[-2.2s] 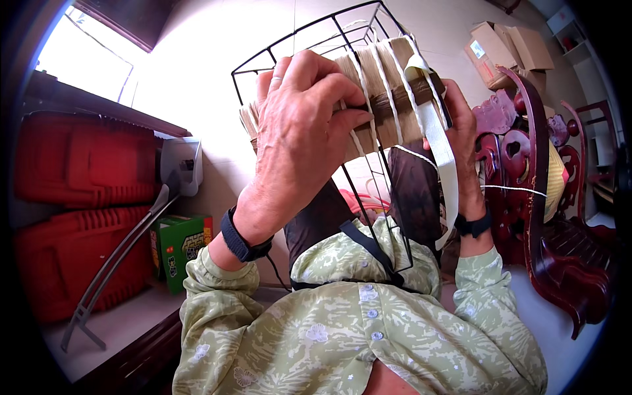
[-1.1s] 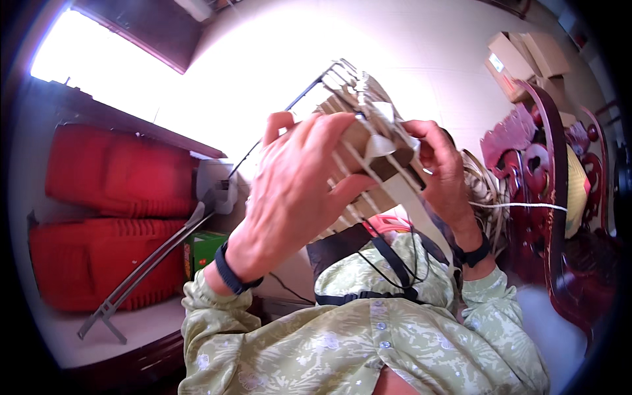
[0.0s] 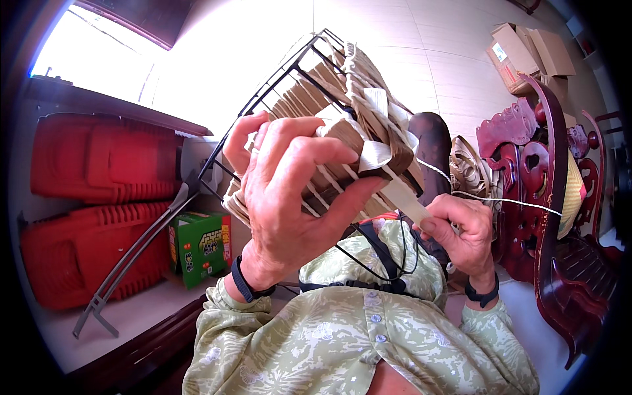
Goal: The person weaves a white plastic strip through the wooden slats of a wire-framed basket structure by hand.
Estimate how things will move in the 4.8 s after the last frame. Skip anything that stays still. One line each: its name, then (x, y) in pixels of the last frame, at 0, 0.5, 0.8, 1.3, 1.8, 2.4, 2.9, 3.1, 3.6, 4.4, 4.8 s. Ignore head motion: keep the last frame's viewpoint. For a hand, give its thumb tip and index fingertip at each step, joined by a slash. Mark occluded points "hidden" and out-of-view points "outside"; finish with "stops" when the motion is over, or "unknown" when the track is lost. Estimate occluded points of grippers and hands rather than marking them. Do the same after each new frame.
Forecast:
wire-framed woven basket: (321, 138) (339, 131) (352, 129) (352, 136) (341, 136) (344, 134) (341, 142) (329, 141) (286, 151) (270, 165) (272, 171)
white plastic strip: (410, 205) (407, 203) (400, 202) (403, 233) (394, 234) (397, 227) (395, 230) (375, 252) (367, 272) (348, 284) (328, 279)
left hand: (359, 180)/(345, 156) (359, 167)/(373, 143) (357, 176)/(367, 153) (336, 207)/(337, 189) (329, 209)/(325, 192) (330, 209)/(306, 171) (325, 203)/(309, 184) (315, 237)/(273, 208) (204, 243)/(206, 251) (223, 247)/(214, 252) (224, 242)/(218, 251)
right hand: (420, 223)/(424, 220) (413, 220)/(415, 215) (406, 221)/(415, 216) (433, 177)/(424, 164) (385, 189)/(391, 180) (427, 187)/(414, 180) (409, 259)/(418, 249) (395, 281)/(403, 268) (372, 222)/(370, 217) (303, 159)/(304, 165) (299, 148)/(303, 151)

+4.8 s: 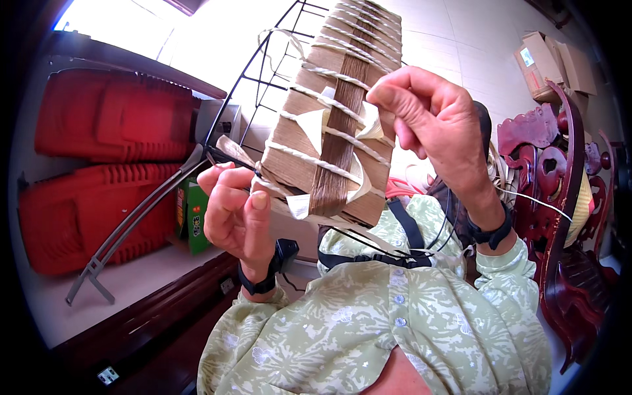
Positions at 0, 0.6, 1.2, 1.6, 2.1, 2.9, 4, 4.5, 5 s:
wire-framed woven basket: (331, 118) (370, 117) (407, 118) (413, 106) (423, 105) (418, 76) (402, 72) (408, 68) (408, 68)
white plastic strip: (380, 242) (440, 206) (491, 217) (512, 196) (439, 262) (443, 160) (452, 144) (467, 147) (425, 138)
left hand: (265, 192)/(253, 204) (368, 100)/(344, 125) (430, 103)/(423, 93) (448, 141)/(422, 118) (435, 131)/(444, 132) (434, 82)/(439, 75) (420, 107)/(419, 101) (428, 108)/(425, 106) (438, 102)/(434, 116)
right hand: (377, 93)/(373, 100) (434, 251)/(425, 211) (508, 335)/(506, 328) (553, 250)/(544, 243) (472, 210)/(458, 224) (457, 108)/(446, 109) (460, 101)/(443, 100) (478, 209)/(473, 214) (417, 185)/(424, 189)

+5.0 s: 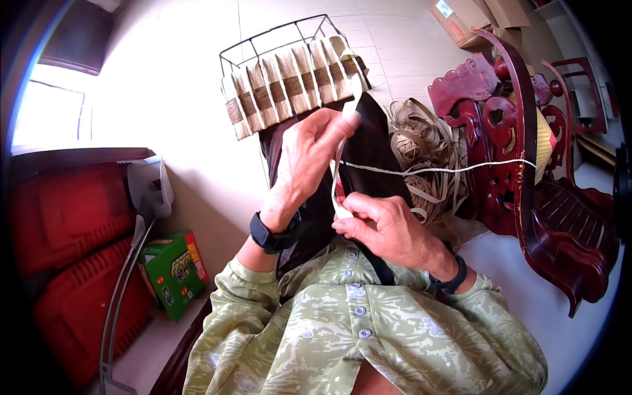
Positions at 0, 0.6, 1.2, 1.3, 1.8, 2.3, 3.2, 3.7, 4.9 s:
wire-framed woven basket: (294, 84) (284, 86) (273, 117) (272, 129) (244, 177) (224, 199) (258, 166) (236, 169) (229, 176)
white plastic strip: (338, 163) (339, 133) (308, 185) (313, 191) (304, 214) (321, 197) (339, 157) (315, 179) (317, 188)
left hand: (342, 115)/(344, 126) (355, 130)/(339, 131) (316, 187)/(300, 183) (322, 199)/(310, 193) (315, 231)/(310, 220) (329, 210)/(323, 210) (345, 192)/(361, 170) (309, 194)/(314, 189) (299, 194)/(327, 183)
right hand: (341, 223)/(352, 222) (338, 27)/(326, 39) (299, 67)/(306, 61) (299, 84)/(308, 72) (318, 110)/(315, 83) (352, 239)/(353, 233) (395, 217)/(384, 225) (425, 215)/(428, 207) (356, 229)/(358, 217)

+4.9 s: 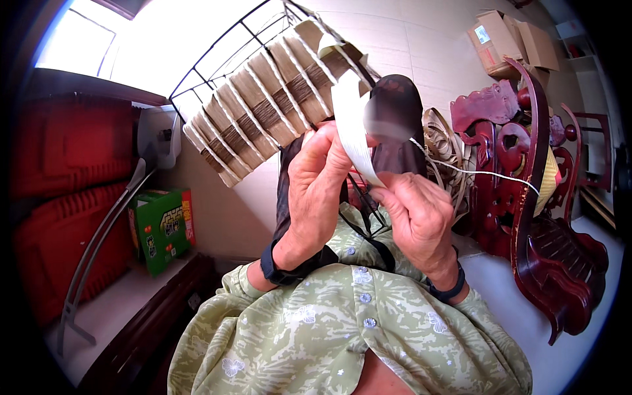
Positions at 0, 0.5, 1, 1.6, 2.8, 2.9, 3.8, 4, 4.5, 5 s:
wire-framed woven basket: (275, 104) (276, 104) (279, 101) (270, 107) (280, 103) (274, 105) (261, 112) (264, 104) (280, 88) (301, 63)
white plastic strip: (354, 138) (366, 158) (342, 195) (347, 152) (354, 131) (333, 129) (317, 123) (299, 129) (327, 108) (334, 97)
left hand: (341, 134)/(363, 136) (360, 133)/(361, 147) (373, 143)/(374, 137) (330, 157)/(355, 138) (364, 159)/(367, 124) (345, 150)/(362, 130) (314, 146)/(323, 130) (315, 138)/(324, 127) (330, 127)/(334, 127) (338, 126)/(329, 113)
right hand: (379, 190)/(385, 177) (394, 232)/(395, 226) (368, 201)/(376, 187) (371, 177)/(384, 175) (357, 160)/(369, 137) (353, 169)/(363, 144) (341, 144)/(348, 138) (339, 148)/(343, 142) (351, 123)/(364, 131) (352, 104)/(358, 106)

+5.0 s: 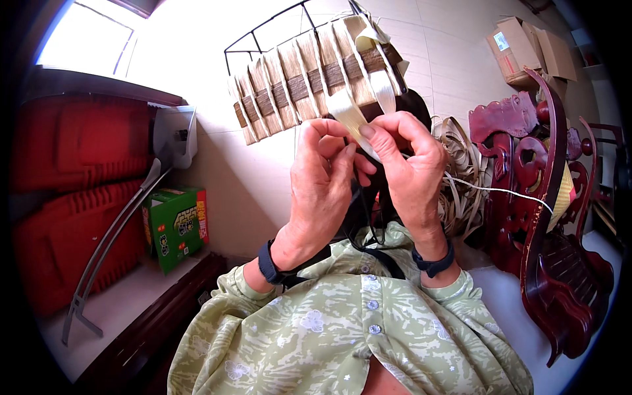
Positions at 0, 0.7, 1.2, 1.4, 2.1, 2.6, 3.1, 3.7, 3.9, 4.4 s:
wire-framed woven basket: (316, 79) (345, 92) (371, 142) (371, 125) (369, 143) (387, 107) (398, 116) (396, 118) (395, 116) (400, 123)
white plastic strip: (351, 117) (455, 135) (455, 159) (473, 150) (434, 160) (415, 164) (395, 204) (405, 203) (412, 181) (423, 190)
left hand: (353, 145)/(345, 132) (132, 180)/(111, 132) (251, 13)/(289, 45) outside/(238, 15) (224, 36)/(250, 67) (422, 120)/(427, 103) (426, 157)/(432, 135) (424, 148)/(418, 127) (422, 154)/(412, 132) (416, 167)/(408, 132)
right hand: (369, 124)/(375, 127) (458, 146)/(443, 121) (458, 169)/(447, 155) (478, 164)/(459, 144) (445, 178)/(425, 177) (435, 177)/(413, 179) (408, 211)/(409, 204) (420, 217)/(428, 217) (420, 203)/(423, 198) (428, 201)/(431, 210)

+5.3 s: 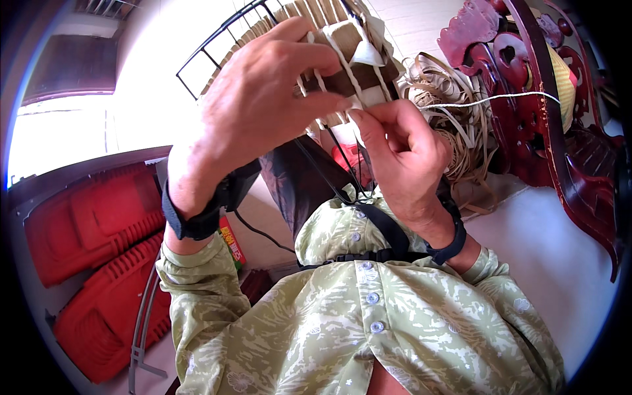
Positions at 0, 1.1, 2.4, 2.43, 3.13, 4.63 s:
wire-framed woven basket: (301, 74) (293, 81) (279, 68) (279, 69) (276, 73) (280, 70)
white plastic strip: (357, 109) (357, 120) (351, 98) (351, 100) (255, 42) (264, 14)
left hand: (327, 102)/(318, 73) (320, 82)/(321, 70) (281, 37)/(276, 37) (284, 40)/(280, 40) (203, 27)/(207, 25) (265, 55)/(248, 42)
right hand: (356, 117)/(373, 125) (366, 132)/(373, 136) (378, 26)/(353, 35) (374, 25)/(347, 32) (365, 36)/(337, 24) (369, 25)/(342, 28)

